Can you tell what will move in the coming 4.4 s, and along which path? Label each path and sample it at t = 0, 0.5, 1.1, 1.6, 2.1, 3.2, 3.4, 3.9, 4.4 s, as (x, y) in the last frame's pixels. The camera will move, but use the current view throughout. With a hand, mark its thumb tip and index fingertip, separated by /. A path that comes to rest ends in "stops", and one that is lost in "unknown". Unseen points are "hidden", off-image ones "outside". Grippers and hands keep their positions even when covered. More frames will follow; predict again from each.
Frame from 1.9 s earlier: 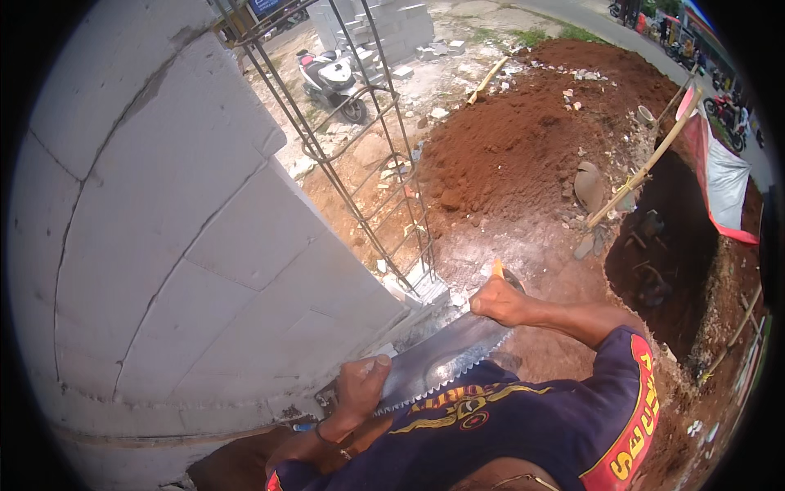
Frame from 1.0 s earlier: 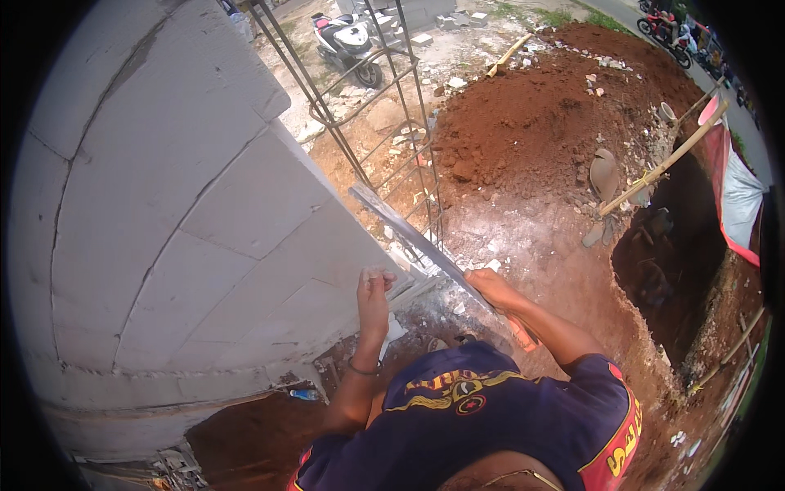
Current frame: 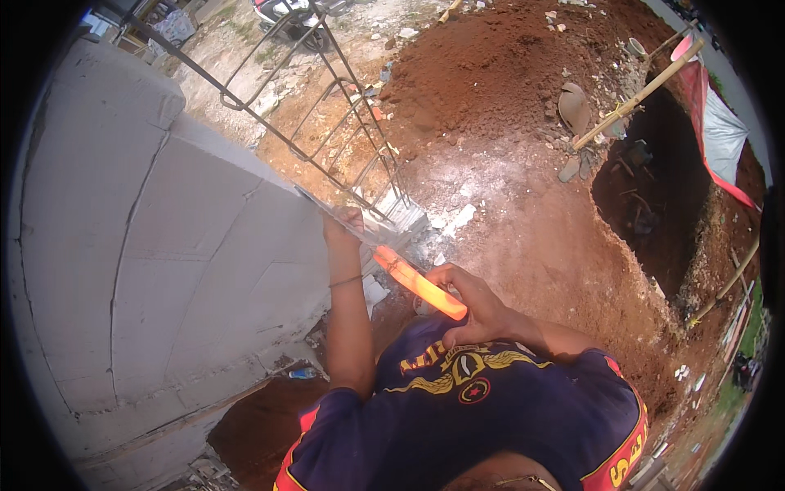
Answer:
hand saw with orange handle: (378, 254) (360, 241) (331, 208) (326, 197) (344, 216) (326, 214) (301, 194) (326, 197) (339, 198)
left hand: (327, 204)/(333, 213) (309, 199)/(316, 207) (307, 195)/(317, 195) (317, 195)/(327, 200) (315, 199)/(335, 193) (305, 209)/(320, 203) (304, 194)/(316, 192) (311, 187)/(323, 187) (309, 186)/(325, 187)
right hand: (448, 342)/(429, 286) (406, 298)/(406, 277) (382, 261)/(383, 248) (348, 243)/(357, 231) (349, 257)/(351, 244) (346, 257)/(351, 236) (343, 240)/(341, 222) (359, 241)/(363, 231) (359, 236)/(363, 221)

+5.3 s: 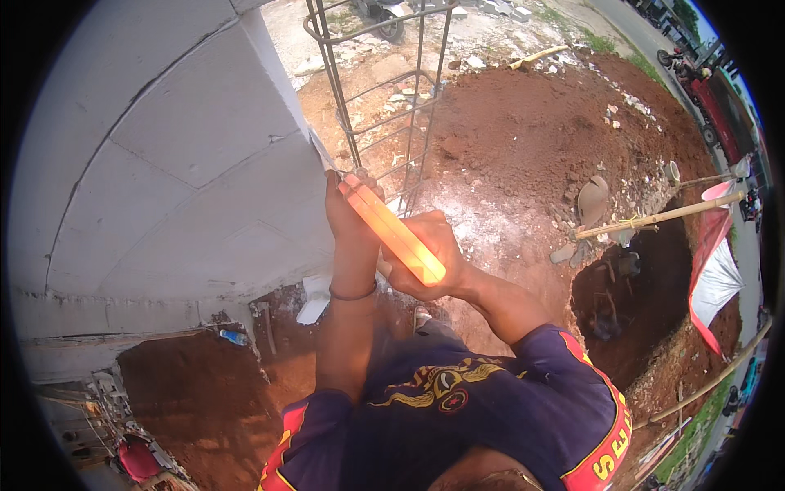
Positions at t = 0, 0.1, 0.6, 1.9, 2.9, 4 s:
hand saw with orange handle: (351, 185) (330, 163) (364, 157) (382, 202) (351, 147) (345, 164)
left hand: (333, 170)/(350, 176) (329, 160)/(347, 165) (348, 152)/(365, 145) (349, 167)/(364, 166) (334, 152)/(359, 152) (336, 160)/(353, 159)
right hand: (382, 265)/(387, 253) (367, 244)/(370, 229) (396, 238)/(400, 230) (408, 261)/(404, 242) (400, 258)/(408, 243) (374, 265)/(382, 250)

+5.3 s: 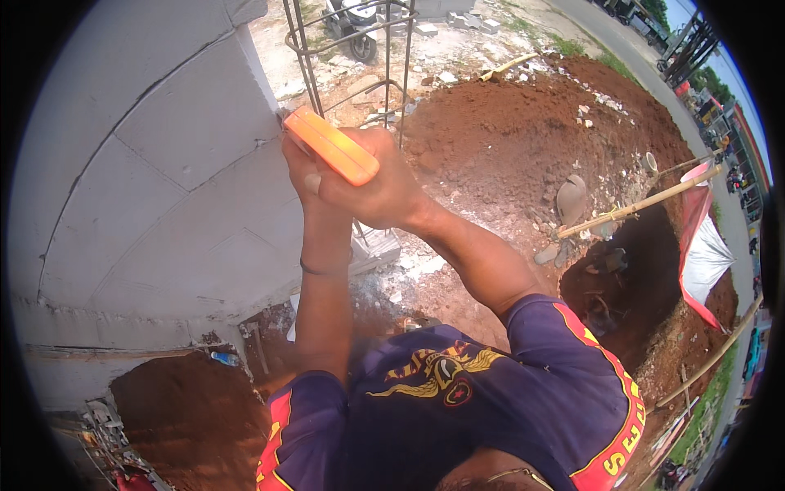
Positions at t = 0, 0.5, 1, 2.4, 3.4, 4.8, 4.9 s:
hand saw with orange handle: (298, 120) (318, 131) (345, 154) (321, 148) (324, 139) (331, 142) (301, 107)
left hand: (337, 148)/(336, 143) (325, 145)/(330, 140) (315, 154)/(340, 152) (328, 158)/(334, 154) (342, 154)/(347, 147) (337, 136)/(330, 132) (348, 136)/(331, 128)
right hand: (332, 203)/(333, 188) (347, 205)/(351, 193) (364, 236)/(371, 218) (365, 221)/(360, 199) (376, 234)/(379, 212) (372, 235)/(374, 203) (358, 209)/(370, 191)

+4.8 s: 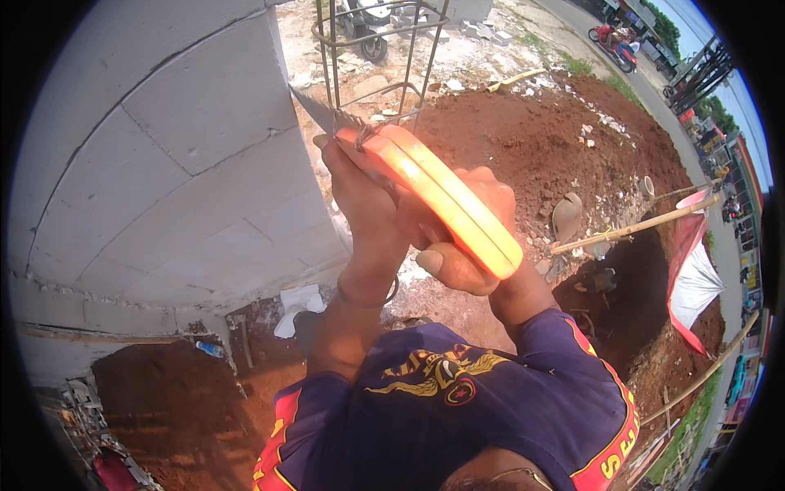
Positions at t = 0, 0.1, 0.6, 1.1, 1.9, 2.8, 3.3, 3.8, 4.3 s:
hand saw with orange handle: (358, 140) (332, 99) (337, 105) (374, 150) (372, 137) (382, 162) (324, 97) (323, 59) (359, 85)
left hand: (363, 134)/(351, 129) (377, 136)/(353, 125) (319, 118)/(356, 118) (373, 129)/(353, 117) (335, 119)/(358, 113) (361, 135)/(355, 128) (342, 118)/(343, 110) (317, 85)/(346, 79) (357, 91)/(356, 84)
right hand: (398, 242)/(402, 209) (385, 214)/(397, 195) (381, 219)/(385, 192) (410, 264)/(408, 224) (398, 241)/(405, 209) (416, 263)/(408, 220) (379, 230)/(385, 190) (374, 180)/(391, 163) (414, 212)/(422, 183)

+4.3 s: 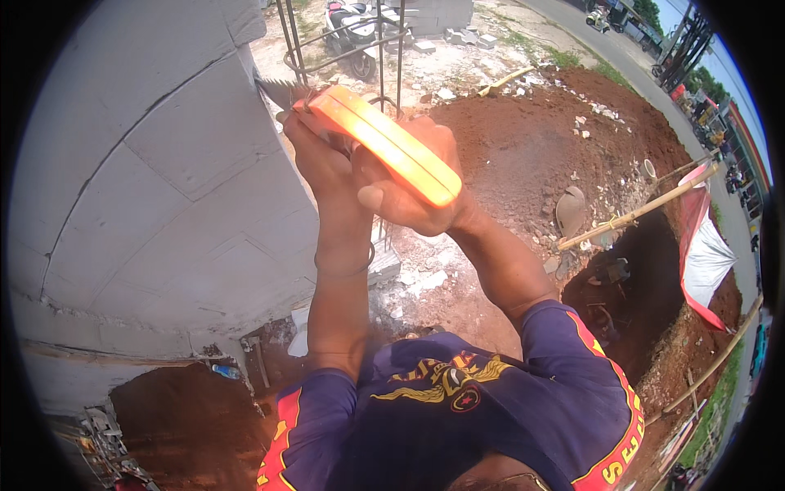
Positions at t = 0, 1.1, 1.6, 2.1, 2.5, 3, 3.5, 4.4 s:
hand saw with orange handle: (314, 106) (295, 128) (285, 86) (295, 80) (273, 72) (301, 110) (350, 143) (324, 138)
left hand: (317, 111)/(321, 105) (291, 147)/(303, 133) (300, 130)/(306, 118) (298, 106)/(317, 95) (332, 128)/(311, 108) (292, 123)/(331, 111) (290, 118)/(331, 110) (295, 128)/(308, 116)
right hand: (365, 206)/(373, 182) (319, 224)/(313, 163) (316, 196)/(335, 171) (335, 180)/(348, 161) (306, 178)/(311, 156) (344, 231)/(345, 178) (389, 264)/(384, 217) (359, 250)/(348, 195)

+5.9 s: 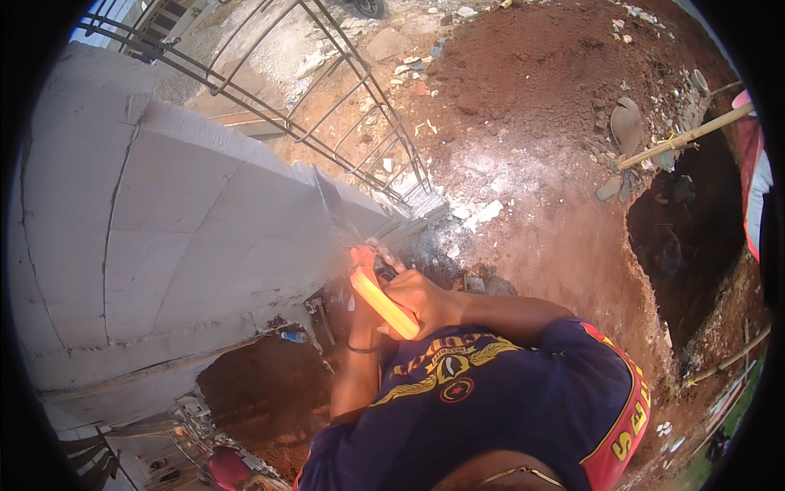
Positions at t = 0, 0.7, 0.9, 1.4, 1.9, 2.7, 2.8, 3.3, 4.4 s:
hand saw with orange handle: (359, 255) (435, 268) (442, 276) (433, 260) (449, 268) (492, 284) (493, 281) (497, 286) (410, 293)
thin white block offcut: hidden hidden hidden hidden (396, 215) (399, 218) (400, 213) (416, 254) hidden
left hand: (355, 247)/(377, 247) outside unknown
right hand: (383, 330)/(391, 313) (429, 297)/(435, 284) (432, 295)/(435, 282) (434, 277)/(439, 271) (456, 289)/(462, 285) (496, 305)/(500, 299) (494, 303)/(497, 296) (497, 302)/(505, 303) (408, 312)/(418, 304)

